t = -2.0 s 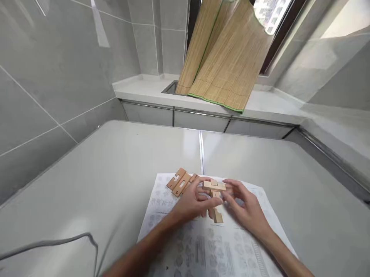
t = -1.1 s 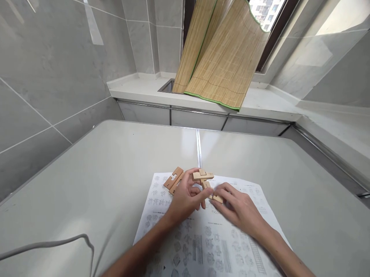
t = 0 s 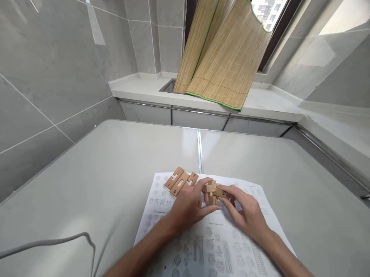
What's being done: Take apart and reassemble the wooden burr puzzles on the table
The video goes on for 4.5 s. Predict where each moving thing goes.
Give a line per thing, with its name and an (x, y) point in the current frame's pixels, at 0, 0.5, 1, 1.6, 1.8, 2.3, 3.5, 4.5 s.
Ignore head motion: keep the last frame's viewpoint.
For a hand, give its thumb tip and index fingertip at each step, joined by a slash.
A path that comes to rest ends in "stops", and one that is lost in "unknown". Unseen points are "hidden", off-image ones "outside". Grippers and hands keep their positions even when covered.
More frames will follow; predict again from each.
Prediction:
light wooden notched bar: (210, 188) (210, 189) (210, 185) (215, 193) (215, 195) (231, 173) (243, 175) (243, 175)
light wooden notched bar: (213, 195) (213, 196) (214, 192) (218, 195) (219, 194) (232, 175) (242, 173) (242, 173)
light wooden bar with round notch: (219, 192) (218, 194) (218, 188) (222, 196) (222, 199) (235, 171) (246, 177) (246, 177)
flat brown notched wooden slat: (174, 178) (174, 178) (174, 178) (174, 178) (174, 178) (174, 178) (199, 186) (202, 183)
flat brown wooden slat with oval slot: (180, 183) (180, 183) (180, 183) (180, 183) (180, 183) (180, 183) (202, 195) (196, 197)
flat brown notched wooden slat: (190, 181) (190, 181) (190, 181) (190, 181) (190, 181) hidden (207, 206) (205, 210)
left hand: (221, 210)/(213, 183) (221, 210)/(214, 185) (224, 207)/(213, 181) (223, 211)/(221, 183) (220, 210)/(222, 185) (208, 190)/(204, 174) (201, 186)/(203, 177) (198, 179)/(195, 187)
right hand: (224, 198)/(218, 191) (224, 200)/(217, 193) (228, 191)/(221, 184) (226, 191)/(230, 207) (227, 194)/(232, 209) (239, 176)/(242, 190) (240, 180)/(243, 185) (208, 215)/(212, 209)

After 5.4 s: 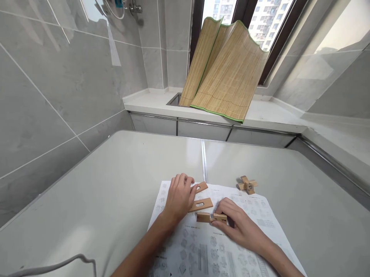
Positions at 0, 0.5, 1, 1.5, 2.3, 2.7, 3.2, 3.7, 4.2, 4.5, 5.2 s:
flat brown wooden slat with oval slot: (201, 205) (205, 207) (205, 187) (210, 186) (212, 188) (218, 193) (220, 197) (220, 196) (220, 198) (219, 200) (184, 178)
flat brown notched wooden slat: (212, 218) (227, 193) (224, 197) (222, 198) (221, 201) (220, 201) (218, 199) (219, 199) (219, 200) (218, 199) (191, 179)
left hand: (195, 185)/(195, 187) (212, 207)/(199, 208) (207, 189)/(211, 196) (209, 196)/(214, 179) (209, 200)/(217, 181) (212, 206)/(223, 188) (215, 210)/(225, 189) (214, 209)/(225, 189) (218, 210)/(223, 186) (215, 193)/(222, 198) (179, 168)/(188, 170)
right hand: (214, 221)/(220, 225) (227, 196)/(235, 209) (226, 199)/(229, 213) (223, 200)/(228, 214) (220, 203)/(218, 212) (221, 204)/(219, 216) (220, 204)/(223, 217) (220, 206)/(221, 217) (222, 205)/(221, 215) (220, 207)/(216, 213) (214, 214)/(211, 212)

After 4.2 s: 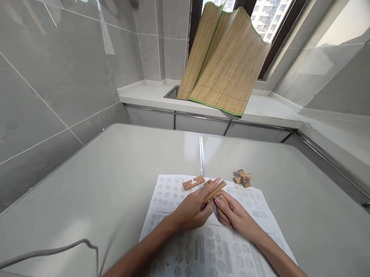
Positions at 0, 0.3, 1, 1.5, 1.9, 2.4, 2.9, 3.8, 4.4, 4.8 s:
flat brown notched wooden slat: (193, 182) (193, 182) (193, 182) (209, 193) (213, 191) (217, 193) (218, 189) (237, 186) (227, 189) (224, 202)
flat brown wooden slat with oval slot: (216, 191) (215, 193) (180, 172) (192, 180) (193, 186) (199, 190) (199, 204) (207, 190) (208, 191) (208, 202)
flat brown notched wooden slat: (215, 192) (214, 192) (187, 173) (198, 185) (201, 192) (206, 200) (207, 207) (216, 196) (207, 204) (209, 215)
left hand: (213, 202)/(219, 179) (211, 186)/(218, 191) (175, 162)/(184, 164) (190, 168)/(200, 174) (195, 172)/(201, 173) (207, 183)/(207, 180) (208, 189)/(197, 197) (205, 180)/(203, 193) (205, 180)/(203, 194) (214, 190)/(206, 200)
right hand: (217, 197)/(216, 208) (216, 199)/(212, 205) (210, 207)/(206, 204) (209, 206)/(203, 189) (216, 197)/(213, 192) (216, 195)/(215, 193) (220, 190)/(218, 193) (237, 180)/(236, 187) (230, 187)/(224, 193) (224, 199)/(215, 203)

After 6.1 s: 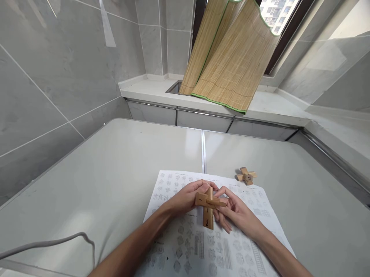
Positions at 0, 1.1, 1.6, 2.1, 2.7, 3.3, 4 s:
flat brown notched wooden slat: (210, 202) (226, 177) (238, 175) stops
flat brown wooden slat with oval slot: (210, 198) (227, 176) (236, 173) (240, 172) stops
flat brown notched wooden slat: (208, 213) (227, 177) (238, 175) (241, 174) stops
left hand: (211, 183)/(217, 194) (188, 164)/(193, 168) (189, 166)/(192, 170) (191, 166)/(193, 171) stops
right hand: (216, 201)/(216, 203) (232, 185)/(230, 189) (238, 180)/(238, 179) (232, 184)/(232, 184) (230, 187)/(232, 188) (230, 186)/(233, 190) (229, 183)/(231, 191)

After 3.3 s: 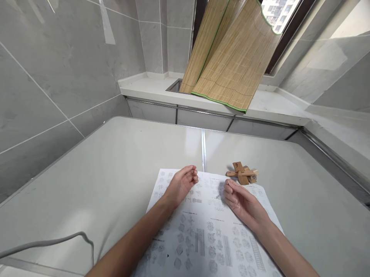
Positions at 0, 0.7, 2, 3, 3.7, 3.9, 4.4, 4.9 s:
light wooden notched bar: (250, 175) (250, 175) (250, 175) (250, 175) (258, 166) (263, 163) (219, 190) (220, 193)
light wooden notched bar: (247, 171) (247, 171) (247, 171) (247, 171) (259, 164) (264, 161) (219, 185) (220, 189)
light wooden bar with round notch: (252, 178) (252, 178) (252, 178) (252, 178) (259, 167) (266, 167) (223, 192) (223, 193)
left hand: (193, 166)/(195, 170) (192, 167)/(194, 170) (189, 166)/(189, 166) (176, 148)/(172, 150) (173, 149)/(170, 153) (186, 157)/(182, 160) (224, 197)/(224, 194) (225, 219)/(222, 187)
right hand: (230, 184)/(233, 188) (229, 181)/(231, 189) (252, 176)/(248, 191) (258, 167)/(254, 170) (266, 165)/(261, 168) (270, 166)/(263, 165) (227, 197)/(222, 190) (221, 201)/(219, 212)

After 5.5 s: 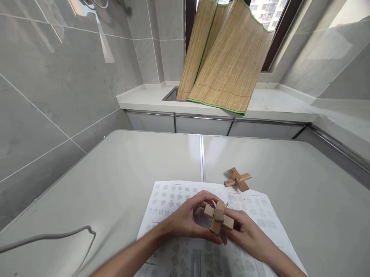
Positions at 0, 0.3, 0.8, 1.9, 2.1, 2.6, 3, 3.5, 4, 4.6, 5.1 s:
light wooden notched bar: (218, 218) (218, 222) (218, 220) (210, 200) (209, 199) (210, 201) (215, 211) (208, 200) (207, 205) (205, 211) (204, 209)
light wooden notched bar: (219, 215) (218, 217) (219, 215) (209, 192) (209, 191) (210, 193) (214, 198) (221, 189) (223, 195) (215, 204) (211, 205)
light wooden bar with round notch: (221, 218) (223, 223) (223, 221) (220, 208) (221, 208) (224, 207) (223, 210) (217, 199) (217, 203) (210, 209) (207, 207)
left hand: (222, 252)/(223, 207) (219, 259)/(226, 213) (223, 256)/(228, 211) (219, 222)/(212, 191) (217, 218)/(212, 190) (220, 220)/(214, 192) (223, 232)/(220, 200) (216, 214)/(204, 193) (212, 218)/(205, 197) (221, 228)/(215, 198) (217, 221)/(210, 195)
right hand: (218, 225)/(217, 233) (219, 233)/(220, 244) (220, 223)/(217, 226) (220, 210)/(220, 199) (220, 211)/(218, 203) (221, 212)/(219, 205) (219, 210)/(213, 204) (224, 200)/(219, 198) (225, 202)/(229, 210) (219, 211)/(223, 216) (219, 212)/(219, 219)

